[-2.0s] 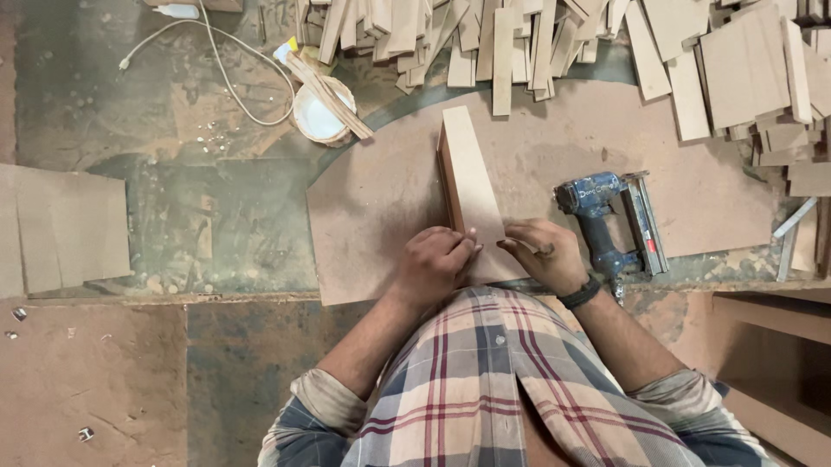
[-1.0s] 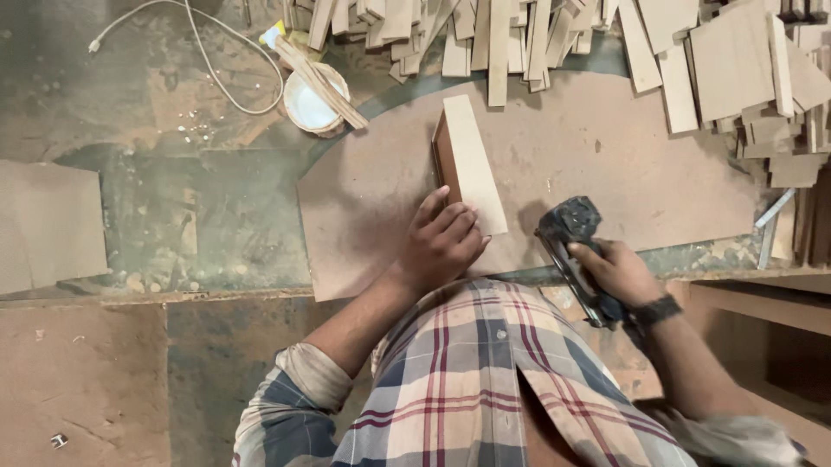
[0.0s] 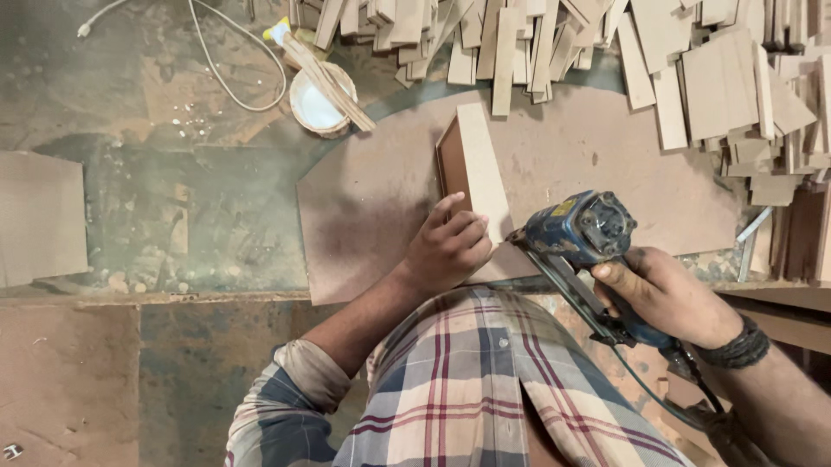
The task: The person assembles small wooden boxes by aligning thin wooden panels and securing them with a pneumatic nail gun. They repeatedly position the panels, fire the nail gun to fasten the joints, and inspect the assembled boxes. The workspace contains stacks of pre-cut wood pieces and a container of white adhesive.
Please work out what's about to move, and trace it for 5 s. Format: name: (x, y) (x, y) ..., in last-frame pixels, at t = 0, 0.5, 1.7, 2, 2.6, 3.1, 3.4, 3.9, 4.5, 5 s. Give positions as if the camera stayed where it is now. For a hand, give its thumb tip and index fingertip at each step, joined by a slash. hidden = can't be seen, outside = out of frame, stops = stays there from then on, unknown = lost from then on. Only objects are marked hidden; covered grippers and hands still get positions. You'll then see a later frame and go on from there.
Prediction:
shallow wooden box: (473, 176) (475, 172) (475, 162) (475, 160) (460, 165) (446, 160) (493, 210) (466, 168) (477, 156) (477, 159)
blue pneumatic nail gun: (591, 259) (590, 258) (586, 243) (583, 242) (601, 207) (594, 218) stops
left hand: (486, 231)/(474, 244) (478, 244)/(482, 234) (482, 223)/(494, 198) (485, 225)/(490, 191) (462, 231)/(468, 217) (455, 192)/(409, 128) (473, 195)/(502, 173) (455, 160)/(492, 153) (478, 231)/(479, 214) (478, 234)/(482, 223)
right hand: (592, 265)/(609, 300) (599, 266)/(603, 299) (594, 249)/(603, 285) (595, 250)/(607, 285) (560, 212)/(597, 184) (442, 264)/(423, 229) (481, 255)/(474, 244) (479, 236)/(483, 223) (500, 226)/(498, 213) (497, 231)/(496, 221)

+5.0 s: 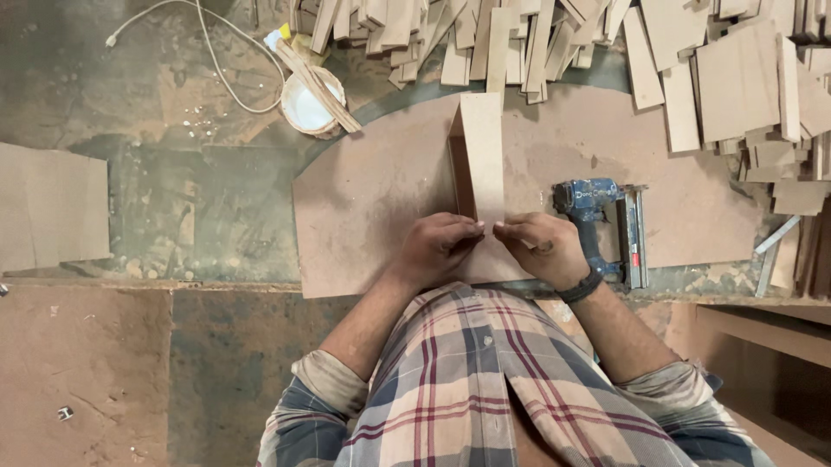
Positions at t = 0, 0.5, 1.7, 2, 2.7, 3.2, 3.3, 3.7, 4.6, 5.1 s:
shallow wooden box: (478, 163) (481, 160) (484, 159) (484, 160) (493, 160) (499, 158) (500, 158) (499, 157) (465, 159) (504, 173)
blue pneumatic nail gun: (601, 228) (601, 228) (602, 220) (599, 252) (593, 266) (596, 261) (597, 260) (591, 260) (602, 202) (599, 208)
left hand: (478, 240)/(482, 228) (480, 239)/(486, 226) (492, 233)/(489, 227) (488, 238)/(485, 234) (496, 232)/(497, 229) (509, 232)/(508, 228) (509, 231)/(509, 228) (504, 240)/(508, 223) (485, 208)/(447, 158) (477, 192)/(472, 168)
right hand: (498, 237)/(497, 227) (503, 237)/(502, 225) (567, 234)/(619, 190) (577, 244)/(596, 238) (610, 268)/(602, 304) (618, 263)/(613, 306) (622, 262)/(612, 299) (618, 262)/(606, 296) (601, 211)/(634, 202) (544, 196)/(533, 182)

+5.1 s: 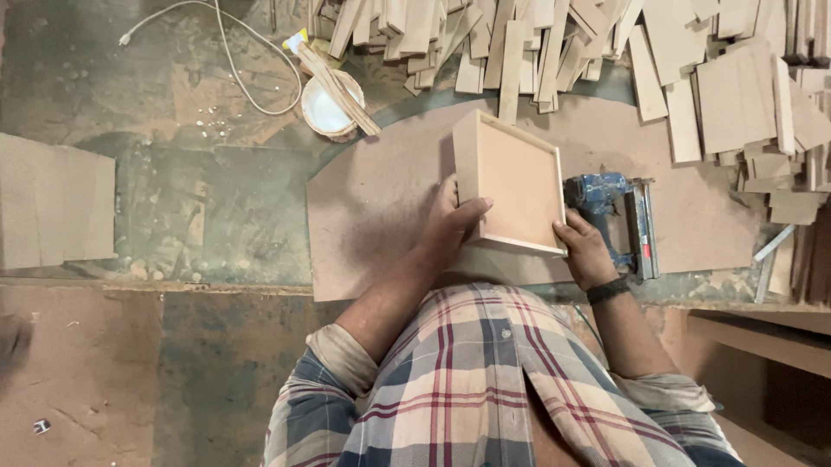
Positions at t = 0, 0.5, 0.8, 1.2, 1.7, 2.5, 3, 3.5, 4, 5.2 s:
shallow wooden box: (510, 184) (533, 173) (484, 174) (469, 170) (465, 169) (465, 166) (464, 167) (464, 167) (465, 168) (479, 158)
blue pneumatic nail gun: (613, 218) (613, 218) (613, 218) (613, 218) (613, 218) (613, 218) (613, 218) (613, 216) (589, 254) (591, 256)
left hand: (485, 203)/(479, 179) (472, 192)/(466, 169) (465, 201)/(452, 174) (492, 245)/(486, 229) (481, 246)/(481, 234) (480, 245)/(479, 234) (481, 242)/(477, 231) (490, 240)/(479, 240) (483, 243)/(481, 236) (497, 240)/(496, 234)
right hand: (550, 208)/(538, 194) (576, 207)/(591, 171) (499, 229)/(522, 179) (506, 244)/(502, 219) (499, 240)/(497, 227) (496, 238)/(492, 223) (494, 244)/(504, 213) (564, 233)/(610, 196) (571, 245)/(574, 264) (599, 259)/(613, 301)

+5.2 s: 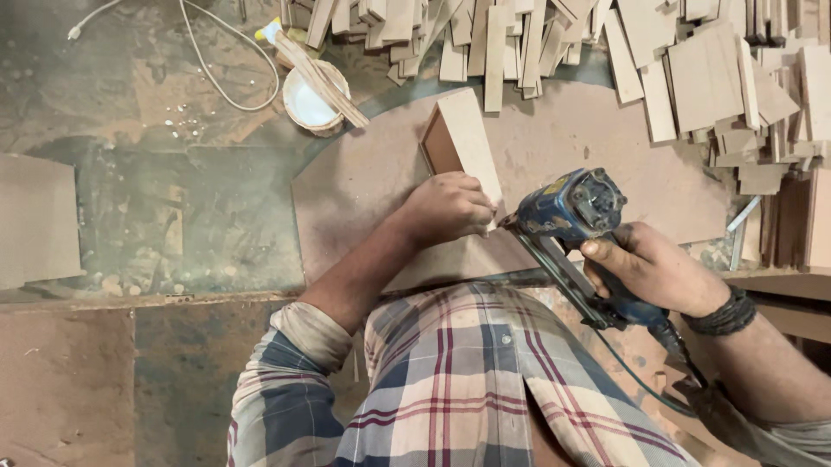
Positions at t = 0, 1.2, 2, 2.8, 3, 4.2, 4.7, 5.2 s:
shallow wooden box: (461, 149) (463, 152) (420, 164) (467, 162) (471, 161) (160, 81) outside outside
blue pneumatic nail gun: (582, 241) (579, 245) (597, 196) stops
left hand: (483, 231)/(483, 225) (483, 222)/(485, 217) (434, 214)/(387, 164) (351, 209)/(361, 161) (352, 223)/(358, 171) (32, 300)/outside outside outside
right hand: (585, 243)/(599, 282) (582, 249)/(598, 281) (482, 204)/(483, 192) (514, 235)/(521, 202) (518, 241)/(522, 211) (267, 162)/(255, 60) outside outside

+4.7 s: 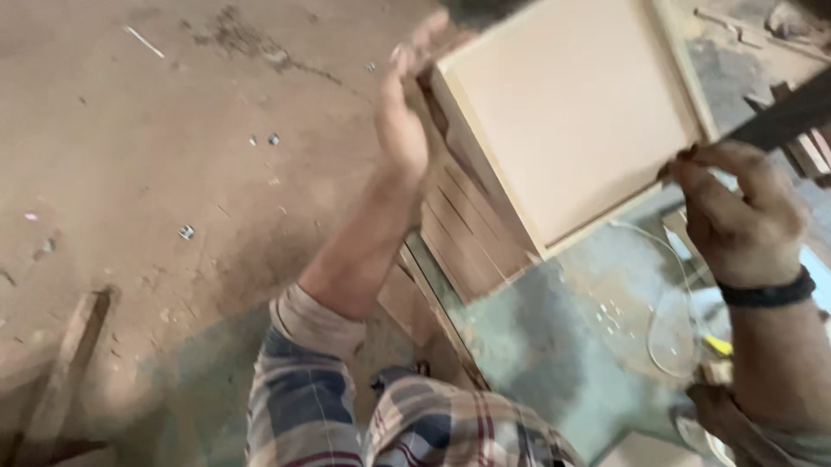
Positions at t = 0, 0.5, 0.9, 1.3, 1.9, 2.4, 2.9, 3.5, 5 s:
shallow wooden box: (571, 117) (579, 162) (576, 157) (585, 154) hidden hidden hidden hidden hidden
left hand: (413, 56)/(461, 32) (452, 145)/(455, 119) (446, 140)/(451, 124) (405, 160)/(412, 145) (542, 433)/(547, 437) outside outside outside outside
right hand: (686, 173)/(677, 165) (675, 200)/(708, 136) (655, 204)/(697, 144) (654, 296)/(681, 273) outside outside outside outside outside

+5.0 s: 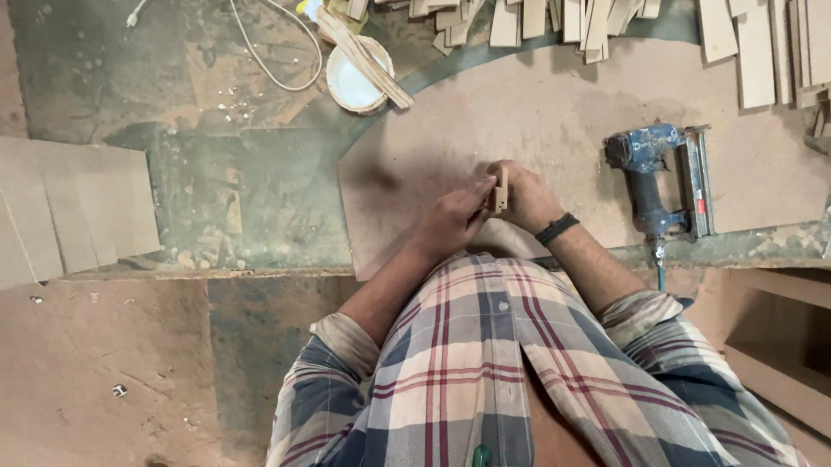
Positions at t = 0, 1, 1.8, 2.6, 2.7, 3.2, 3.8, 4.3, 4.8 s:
wooden glue stick: (364, 58) (364, 58) (364, 58) (364, 58) (364, 58) (364, 58) (354, 56) (405, 93) (464, 134)
narrow wooden strip: (497, 198) (489, 189) (492, 190) (492, 185) (481, 178) (439, 171) (321, 210) (322, 171) (406, 158)
rectangular wooden side panel: (504, 191) (494, 181) (497, 184) (498, 177) (487, 171) (439, 159) (335, 206) (335, 165) (416, 152)
left hand: (490, 209)/(495, 173) (480, 207)/(485, 170) (485, 208)/(485, 170) (502, 201)/(484, 170) (487, 184)/(476, 166) (393, 159)/(414, 167) (335, 215)/(322, 204) (321, 190)/(309, 176) (394, 171)/(387, 164)
right hand: (474, 208)/(478, 164) (466, 202)/(471, 159) (469, 201)/(473, 159) (472, 192)/(467, 153) (471, 195)/(474, 145) (492, 162)/(488, 179) (382, 98)/(399, 75) (387, 96)/(373, 85) (497, 177)/(473, 156)

